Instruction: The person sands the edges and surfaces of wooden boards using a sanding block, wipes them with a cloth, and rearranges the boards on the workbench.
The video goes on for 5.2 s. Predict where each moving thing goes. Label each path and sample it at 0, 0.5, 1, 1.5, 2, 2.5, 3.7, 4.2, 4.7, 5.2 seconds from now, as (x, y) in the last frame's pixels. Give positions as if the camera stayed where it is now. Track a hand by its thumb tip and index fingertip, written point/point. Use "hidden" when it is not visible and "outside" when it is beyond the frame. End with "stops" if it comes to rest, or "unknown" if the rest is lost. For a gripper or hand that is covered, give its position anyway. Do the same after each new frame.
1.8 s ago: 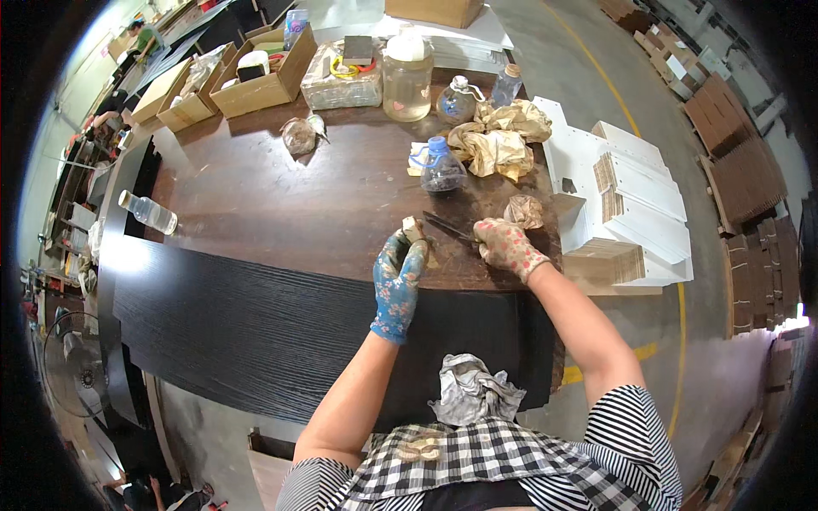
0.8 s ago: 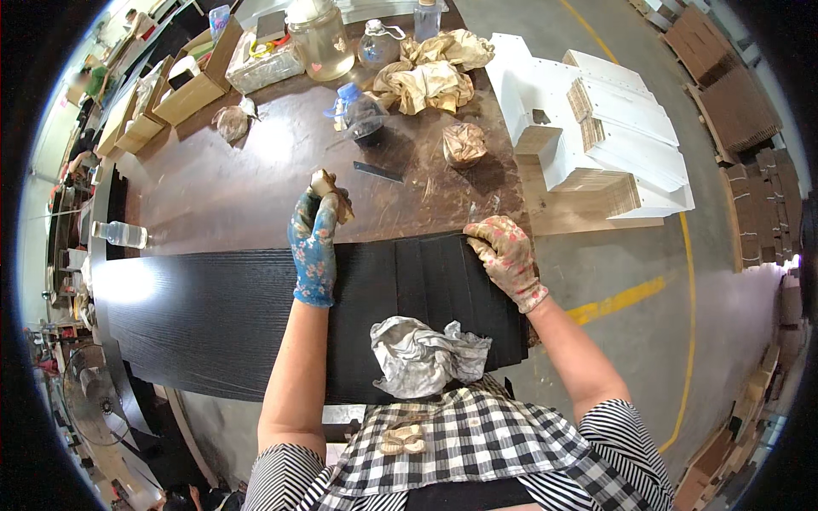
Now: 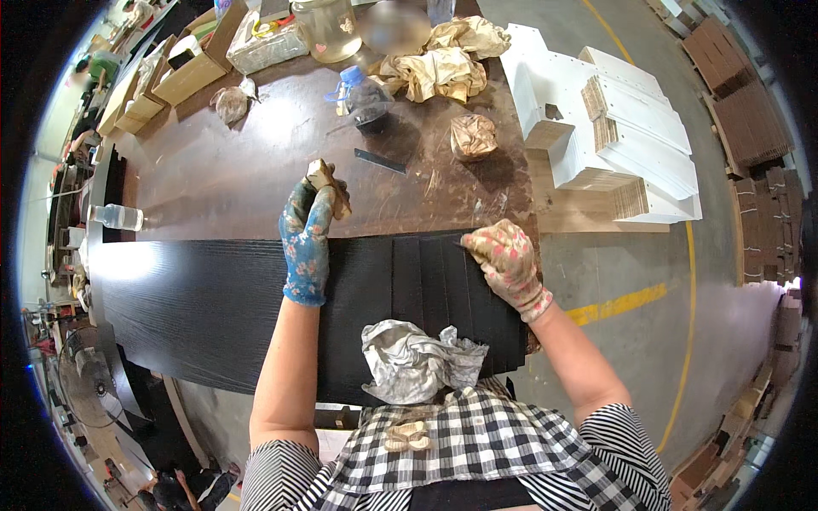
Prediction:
small wooden sanding block: (329, 184) (331, 186) (332, 185) (331, 184) (334, 188) (337, 189) (338, 190) (336, 188) (333, 187) (320, 198)
thin dark metal scraper blade: (460, 243) (460, 272) (459, 255) (459, 238) (466, 315) hidden (469, 202) hidden hidden hidden
right hand: (476, 254)/(467, 245) (474, 270)/(468, 263) (474, 253)/(471, 246) (471, 252)/(468, 243) (474, 318)/(475, 310) (471, 299)/(476, 293) (473, 215)/(476, 208) (463, 261)/(481, 258) (454, 243)/(473, 241) (476, 290)/(468, 275)

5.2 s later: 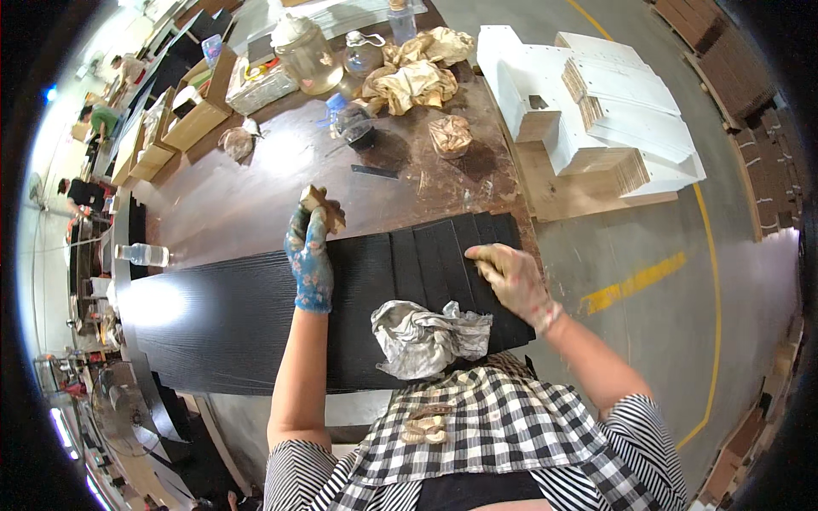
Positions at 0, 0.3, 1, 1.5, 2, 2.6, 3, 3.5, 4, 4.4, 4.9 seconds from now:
small wooden sanding block: (322, 207) (328, 224) (328, 221) (329, 219) (332, 215) (346, 207) (340, 217) (334, 224) (338, 220) stops
thin dark metal scraper blade: hidden hidden hidden hidden hidden hidden hidden (457, 270) (453, 241) (449, 219) (447, 220)
left hand: (318, 209)/(318, 191) (326, 229)/(324, 208) (328, 225)/(325, 203) (329, 224)/(325, 204) (332, 220)/(331, 201) (347, 215)/(346, 199) (339, 225)/(336, 205) (336, 230)/(335, 211) (337, 229)/(334, 209) stops
right hand: (478, 271)/(468, 258) (490, 295)/(461, 277) (446, 237)/(464, 230) (452, 227)/(457, 224) (461, 233)/(470, 227) (491, 275)/(490, 267) (465, 275)/(468, 267) (464, 263)/(467, 258) (459, 236)/(464, 233) (461, 228)/(458, 221) (461, 231)/(459, 227)

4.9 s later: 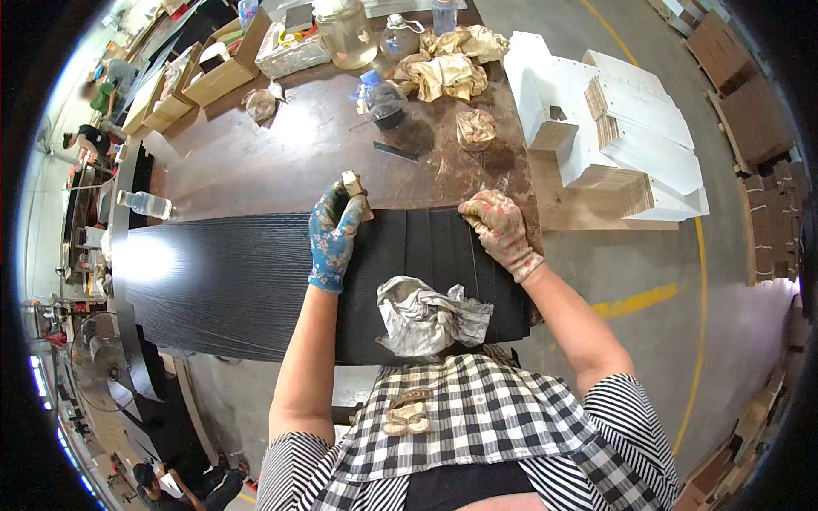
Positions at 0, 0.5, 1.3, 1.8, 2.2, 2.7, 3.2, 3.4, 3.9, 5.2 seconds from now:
small wooden sanding block: (355, 192) (341, 195) (385, 246) (386, 246) (384, 242) (386, 242) (388, 248) (393, 250) (392, 247) (410, 238)
crumpled grey-white cloth: (431, 316) (425, 317) (331, 312) stops
left hand: (356, 199)/(353, 179) (339, 203)/(339, 181) (386, 258)/(384, 228) (388, 257)/(386, 229) (385, 253)/(382, 226) (387, 251)/(385, 226) (394, 259)/(391, 233) (397, 264)/(394, 234) (399, 262)/(393, 232) (414, 256)/(402, 228)
right hand: (469, 224)/(468, 219) (473, 325)/(471, 317) (478, 266)/(477, 260) (484, 343)/(489, 340) (474, 326)/(474, 324) (475, 341)/(475, 339) (471, 320)/(472, 316) (465, 252)/(471, 248) (459, 220)/(461, 214) (474, 234)/(483, 226)

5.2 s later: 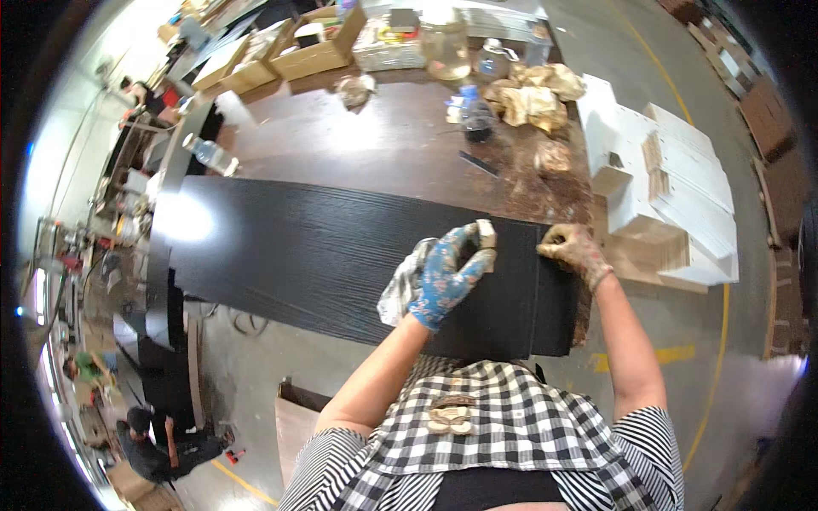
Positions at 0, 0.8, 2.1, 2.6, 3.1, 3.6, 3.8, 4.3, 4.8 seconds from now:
small wooden sanding block: (487, 240) (476, 243) (477, 243) (476, 244) (478, 240) (450, 235) (405, 219) (468, 216) (547, 298)
thin dark metal scraper blade: hidden (538, 229) (533, 226) (527, 238) (527, 207) (526, 173) stops
crumpled grey-white cloth: (401, 289) (401, 289) (401, 289) (401, 289) (401, 289) (401, 289) (401, 289) (401, 289) (424, 306)
left hand: (488, 257)/(480, 230) (475, 259)/(471, 231) (475, 261)/(472, 232) (475, 259)/(472, 232) (481, 257)/(474, 231) (448, 242)/(450, 216) (400, 229)/(409, 198) (464, 230)/(465, 197) (446, 249)/(444, 219)
right hand: (537, 253)/(545, 248) (543, 235)/(540, 227) (538, 239)/(538, 233) (534, 244)/(533, 239) (538, 343)/(537, 340) (507, 235)/(502, 218) (488, 250)/(483, 235) (475, 247)/(482, 208) (544, 303)/(555, 281)

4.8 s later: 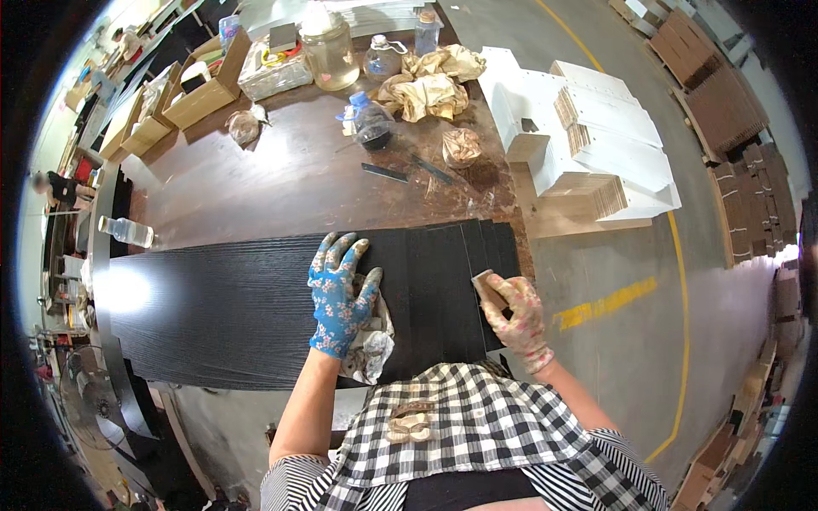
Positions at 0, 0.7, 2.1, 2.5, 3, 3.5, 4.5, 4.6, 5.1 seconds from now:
small wooden sanding block: (489, 293) (470, 234) (487, 331) (468, 245) (474, 271) (504, 354) (485, 241) (492, 286) (552, 316)
crumpled grey-white cloth: (367, 339) (369, 336) (373, 362) (372, 356) (364, 351) (385, 354) (384, 349) (378, 349) (483, 322)
left hand: (373, 273)/(363, 244) (372, 272)/(368, 248) (385, 313)/(384, 279) (372, 313)/(383, 285) (358, 315)/(366, 283) (387, 342)/(393, 305) (379, 335)/(387, 309) (376, 329)/(383, 306) (474, 303)/(473, 272)
right hand: (487, 297)/(492, 275) (468, 243)/(474, 224) (480, 336)/(492, 319) (464, 243)/(474, 239) (472, 275)/(479, 261) (499, 356)/(510, 343) (480, 242)/(488, 232) (487, 281)/(493, 271) (544, 312)/(553, 305)

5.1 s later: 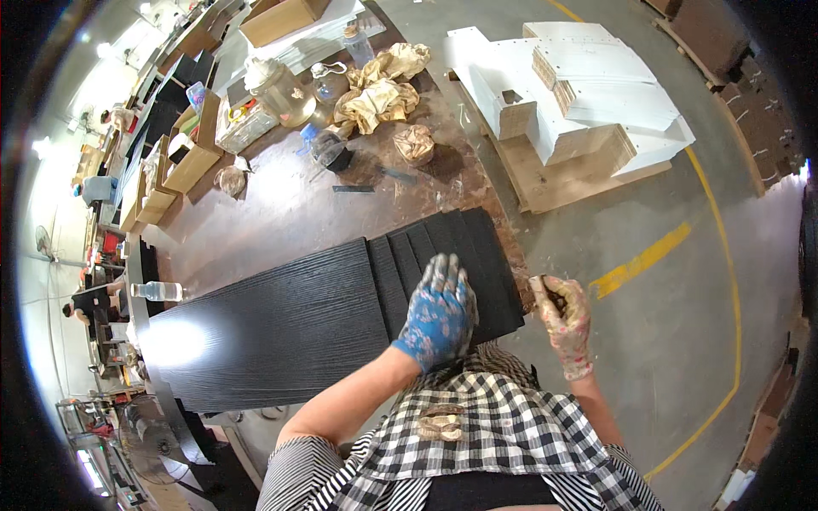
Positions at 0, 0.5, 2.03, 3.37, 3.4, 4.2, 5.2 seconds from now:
small wooden sanding block: (547, 296) (553, 290) (308, 367) (231, 314) (228, 312) (207, 353) hidden
crumpled grey-white cloth: (460, 317) (469, 282) (314, 424) (193, 372) (191, 373) (254, 470) (240, 466)
stack of long black boards with holes: (165, 399) (165, 399) (165, 399) (165, 399) (165, 399) (180, 362) (160, 370)
left hand: (465, 296)/(458, 265) (480, 275)/(474, 243) (319, 416)/(325, 398) (180, 351)/(178, 344) (178, 354)/(177, 347) (229, 467)/(238, 463) (215, 451)/(222, 447)
right hand: (538, 293)/(546, 284) (547, 292)/(553, 282) (312, 374)/(310, 349) (226, 323)/(232, 299) (224, 321)/(230, 298) (214, 352)/(195, 343) (178, 324)/(184, 306)

